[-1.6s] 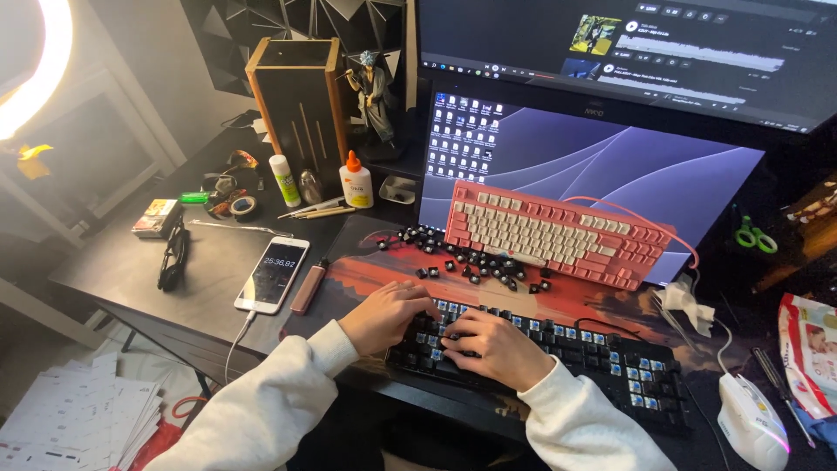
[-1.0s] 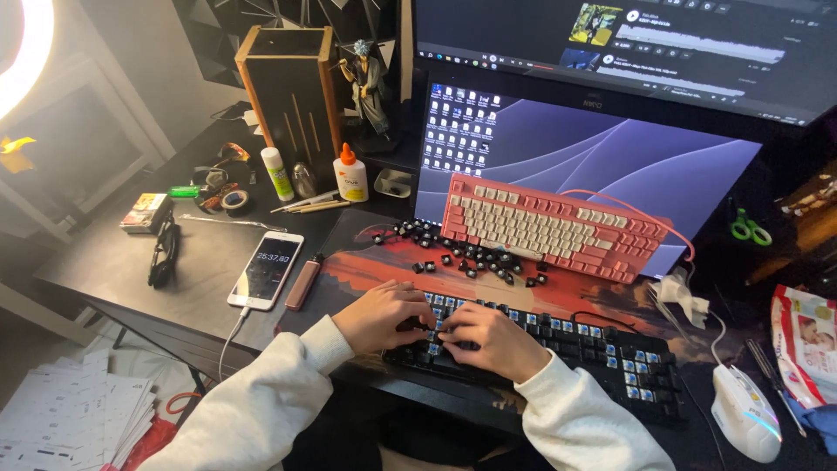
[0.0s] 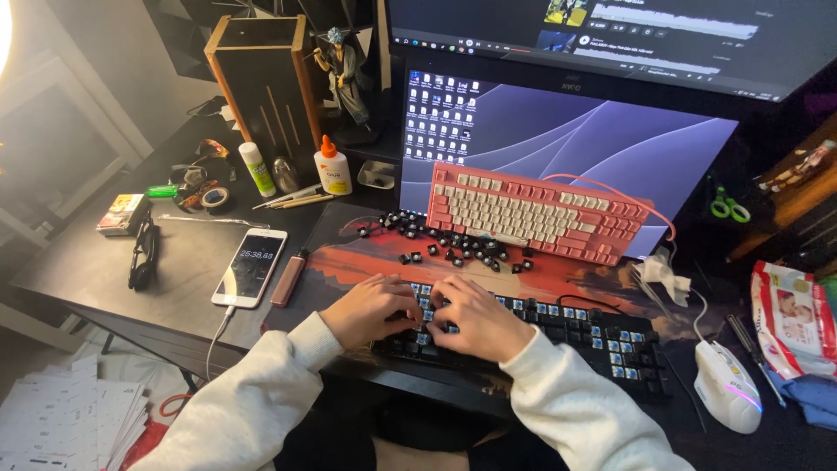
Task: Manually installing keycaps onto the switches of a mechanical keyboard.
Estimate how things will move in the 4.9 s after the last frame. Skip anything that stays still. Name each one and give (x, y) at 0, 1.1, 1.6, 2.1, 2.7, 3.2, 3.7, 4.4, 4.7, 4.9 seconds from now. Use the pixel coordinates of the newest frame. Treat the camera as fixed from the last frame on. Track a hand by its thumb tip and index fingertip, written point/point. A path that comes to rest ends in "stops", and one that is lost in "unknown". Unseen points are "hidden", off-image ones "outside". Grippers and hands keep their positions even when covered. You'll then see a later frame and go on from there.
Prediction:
black keycap: hidden (421, 279) (419, 286) (417, 294) (490, 283) (598, 310) (584, 310) hidden hidden hidden
black keycap: hidden hidden hidden hidden hidden hidden hidden (450, 255) (430, 264) (425, 281)
left hand: (418, 324)/(412, 322) (414, 284)/(419, 270) (420, 294)/(405, 285) (421, 306)/(404, 297) (412, 294)/(398, 297) (407, 300)/(400, 302) (407, 304)/(400, 302) (409, 301)/(401, 300) (415, 286)/(414, 284) (420, 282)/(430, 281)
right hand: (430, 330)/(448, 330) (428, 276)/(420, 255) (429, 287)/(414, 274) (415, 304)/(410, 285) (493, 290)/(488, 279) (605, 314)/(601, 304) (588, 312)/(583, 307) (452, 263)/(448, 249) (434, 277)/(420, 260) (427, 289)/(416, 279)

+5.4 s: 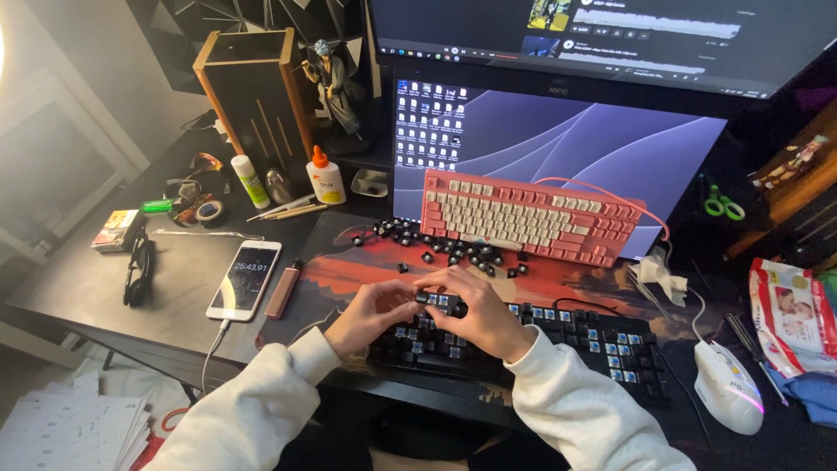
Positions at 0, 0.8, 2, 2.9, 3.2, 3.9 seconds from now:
black keycap: (422, 297) (424, 298) (519, 297) (536, 309) (528, 308) (509, 303)
left hand: (423, 304)/(429, 299) (422, 305)/(428, 295) (401, 309)/(406, 291) (400, 314)/(405, 298) stops
right hand: (425, 309)/(411, 285) (424, 307)/(418, 288) (524, 300)/(521, 292) (536, 317)/(538, 309) (522, 293)/(526, 291) (503, 316)/(498, 293)

